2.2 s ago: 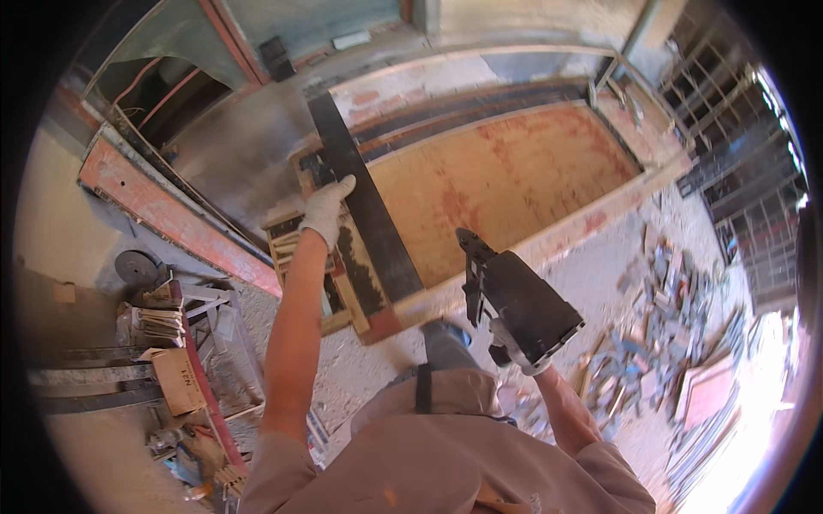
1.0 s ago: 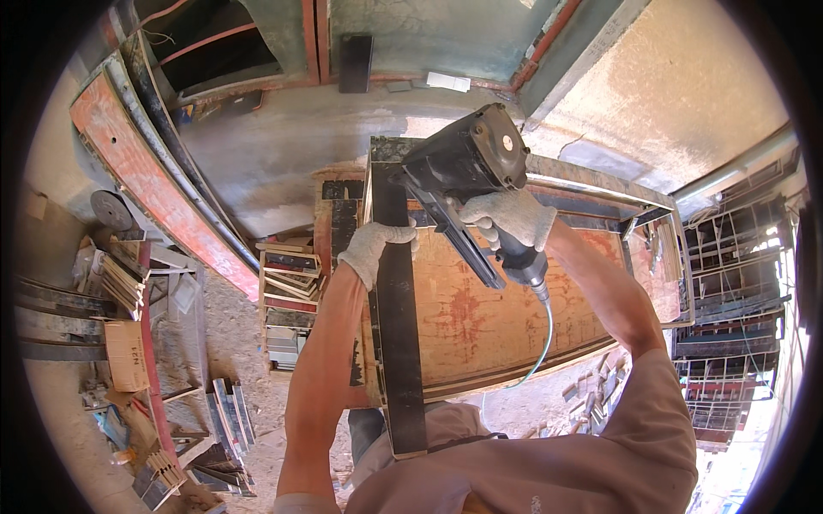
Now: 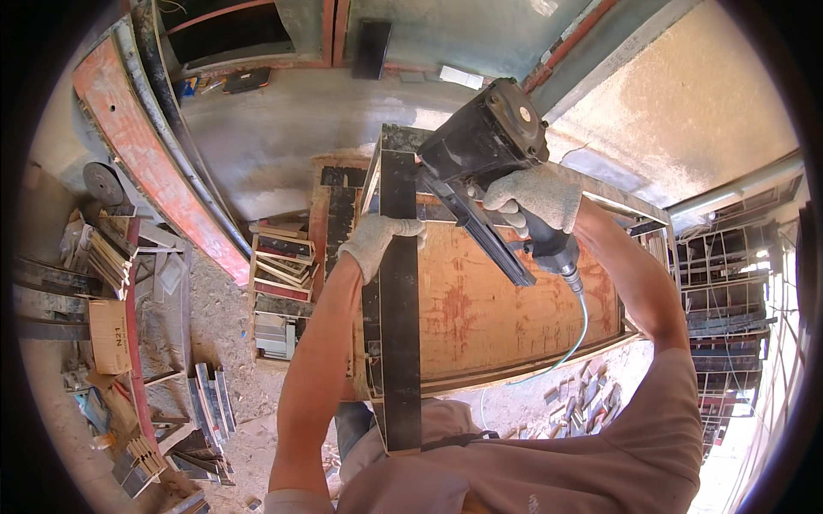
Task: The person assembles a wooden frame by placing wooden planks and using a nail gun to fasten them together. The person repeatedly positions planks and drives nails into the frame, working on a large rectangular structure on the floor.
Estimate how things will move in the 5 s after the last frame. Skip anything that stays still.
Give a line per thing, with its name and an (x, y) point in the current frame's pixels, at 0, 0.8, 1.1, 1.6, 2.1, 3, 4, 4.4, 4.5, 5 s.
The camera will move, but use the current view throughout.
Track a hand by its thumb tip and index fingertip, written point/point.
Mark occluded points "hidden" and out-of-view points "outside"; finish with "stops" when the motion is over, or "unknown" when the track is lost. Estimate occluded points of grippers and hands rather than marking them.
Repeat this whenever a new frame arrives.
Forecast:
black pneumatic nail gun: (489, 161) (574, 235) (555, 426) outside (566, 478) (641, 341) (634, 302) stops
short dark wooden strip: hidden hidden hidden hidden hidden hidden hidden (533, 302) (536, 299) (544, 339)
short dark wooden strip: hidden hidden hidden hidden hidden hidden hidden (526, 313) (526, 313) (539, 338)
left hand: (411, 223)/(412, 226) (391, 212)/(393, 209) (387, 183)/(380, 200) (619, 416)/(646, 392) (705, 452)/(710, 450) (554, 415)/(541, 424) (551, 423)/(549, 425) (553, 439)/(554, 439) (552, 441)/(552, 441) (554, 429)/(555, 429)
right hand: (485, 201)/(482, 199) (525, 270)/(520, 262) (503, 438)/(505, 439) outside (545, 421)/(535, 415) (621, 354)/(619, 350) (580, 371)/(584, 372) (530, 324)/(540, 322) (530, 312)/(539, 316) (537, 337)/(535, 337)

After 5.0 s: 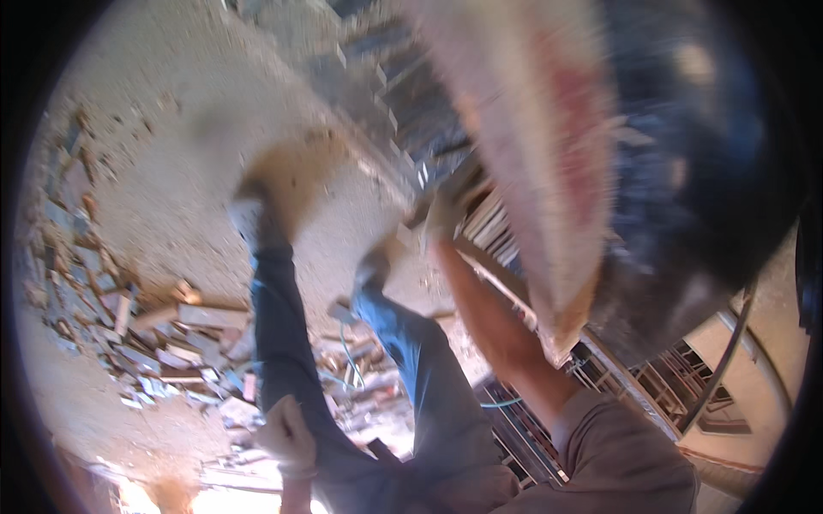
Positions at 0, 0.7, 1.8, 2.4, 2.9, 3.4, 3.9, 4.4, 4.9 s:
left hand: (288, 403)/(292, 403) (41, 282)/(57, 275) unknown

